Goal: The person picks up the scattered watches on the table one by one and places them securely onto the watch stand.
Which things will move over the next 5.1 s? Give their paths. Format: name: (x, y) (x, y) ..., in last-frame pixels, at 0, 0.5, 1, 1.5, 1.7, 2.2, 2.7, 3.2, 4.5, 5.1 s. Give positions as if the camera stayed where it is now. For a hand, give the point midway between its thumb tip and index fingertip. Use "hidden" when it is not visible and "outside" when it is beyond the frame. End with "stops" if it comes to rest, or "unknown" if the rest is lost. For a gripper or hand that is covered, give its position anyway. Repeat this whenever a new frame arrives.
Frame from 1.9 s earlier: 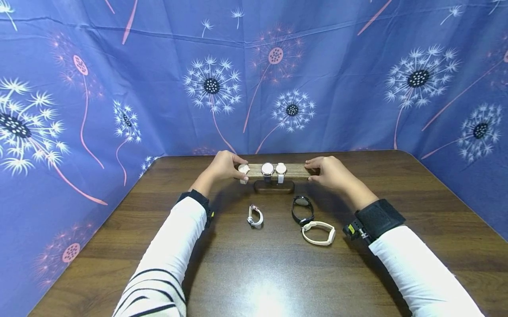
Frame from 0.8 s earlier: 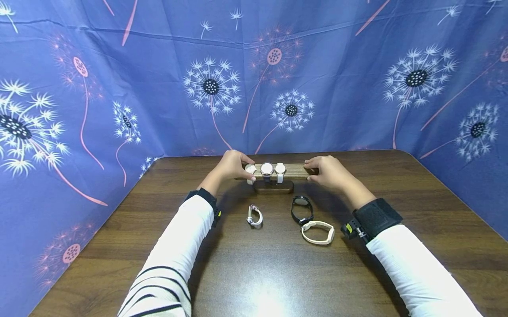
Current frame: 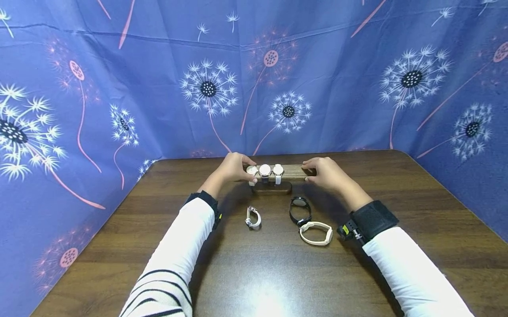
black watch: (299, 210) (299, 210) (299, 210) (299, 210) (299, 210) (300, 210) (297, 189) (284, 176) (287, 177) (291, 201)
left hand: (261, 173) (257, 171) (248, 180) (249, 193) (251, 193) (253, 195) (259, 190) (291, 181) (289, 179) (286, 191)
right hand: (310, 173) (312, 172) (316, 184) (311, 201) (310, 201) (309, 203) (310, 182) (304, 175) (292, 180) (298, 200)

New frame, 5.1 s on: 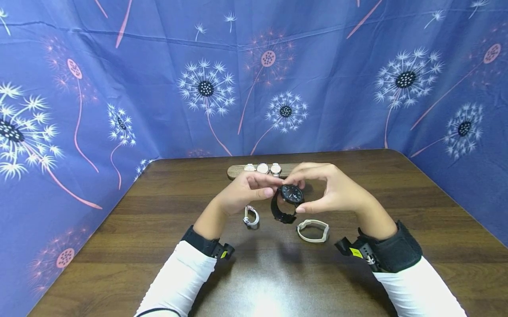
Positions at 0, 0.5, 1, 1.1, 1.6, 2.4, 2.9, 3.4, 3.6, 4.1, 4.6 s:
black watch: (289, 199) (286, 197) (282, 170) (283, 171) (289, 181) (282, 177) (286, 181) (307, 169) (315, 166) (322, 166) (309, 170)
left hand: (284, 188) (285, 187) (281, 170) (282, 172) (289, 181) (284, 180) (287, 184) (257, 170) (245, 170) stops
right hand: (295, 198) (294, 193) (297, 168) (300, 167) (297, 170) (293, 179) (293, 183) (314, 169) (322, 166) (329, 166) (316, 170)

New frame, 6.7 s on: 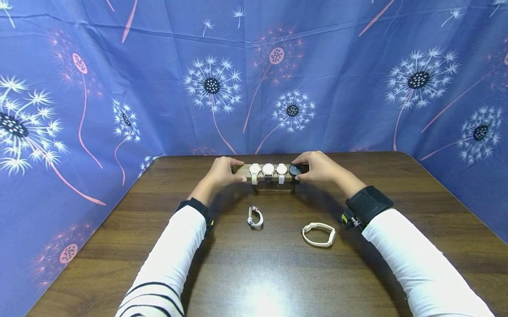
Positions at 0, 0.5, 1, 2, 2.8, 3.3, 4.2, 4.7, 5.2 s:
small rose-gold watch with pale strap: (255, 217) (255, 217) (255, 217) (255, 217) (256, 220) (255, 219) (283, 181) (285, 183) (284, 186)
left hand: (249, 171) (249, 172) (248, 170) (248, 199) (263, 223) (265, 220) (289, 186) stops
right hand: (300, 171) (299, 172) (303, 168) (320, 198) (320, 206) (320, 208) (295, 186) (292, 187) (291, 189)

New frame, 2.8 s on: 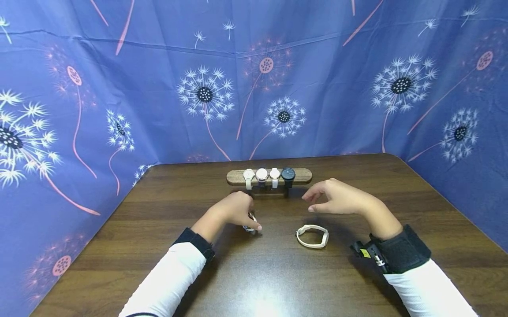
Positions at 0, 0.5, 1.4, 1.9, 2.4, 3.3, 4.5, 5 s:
small rose-gold watch with pale strap: (251, 224) (249, 222) (275, 184) (277, 186) (276, 189) (235, 174) (227, 176) (230, 176)
left hand: (258, 225) (259, 223) (280, 188) (282, 188) (282, 191) (241, 175) (232, 177) (236, 177)
right hand: (312, 207) (311, 209) (286, 188) (283, 189) (282, 191) (304, 173) (310, 176) (310, 176)

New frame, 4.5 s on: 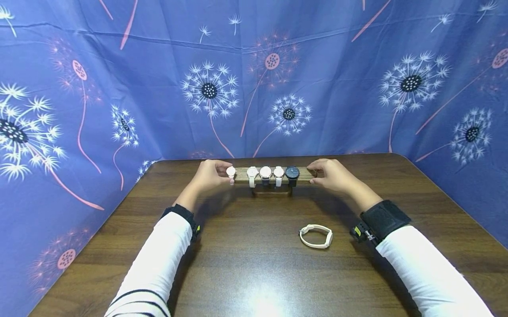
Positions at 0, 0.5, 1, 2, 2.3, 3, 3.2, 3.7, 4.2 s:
left hand: (236, 175) (239, 175) (240, 175) (244, 176) (246, 175) (247, 175) (244, 174) (234, 177) (239, 181)
right hand: (315, 175) (315, 175) (315, 175) (315, 175) (315, 175) (315, 175) (318, 174) (327, 188) (328, 213)

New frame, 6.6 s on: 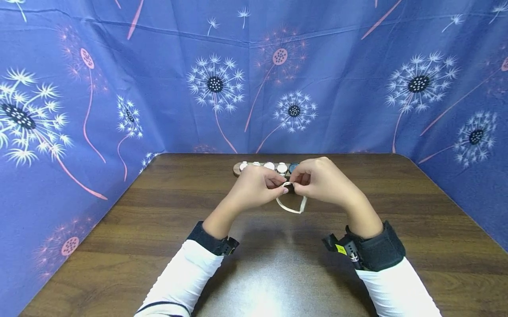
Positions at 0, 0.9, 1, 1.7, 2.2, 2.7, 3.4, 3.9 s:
cream watch with large angular face: (291, 198) (279, 176) (278, 176) (283, 169) (287, 167) (278, 177) (275, 182) (281, 175)
left hand: (291, 187) (277, 160) (276, 158) (282, 163) (290, 172) (283, 168) stops
right hand: (299, 185) (289, 174) (285, 177) (287, 172) (292, 169) (283, 178) (279, 184) (285, 177)

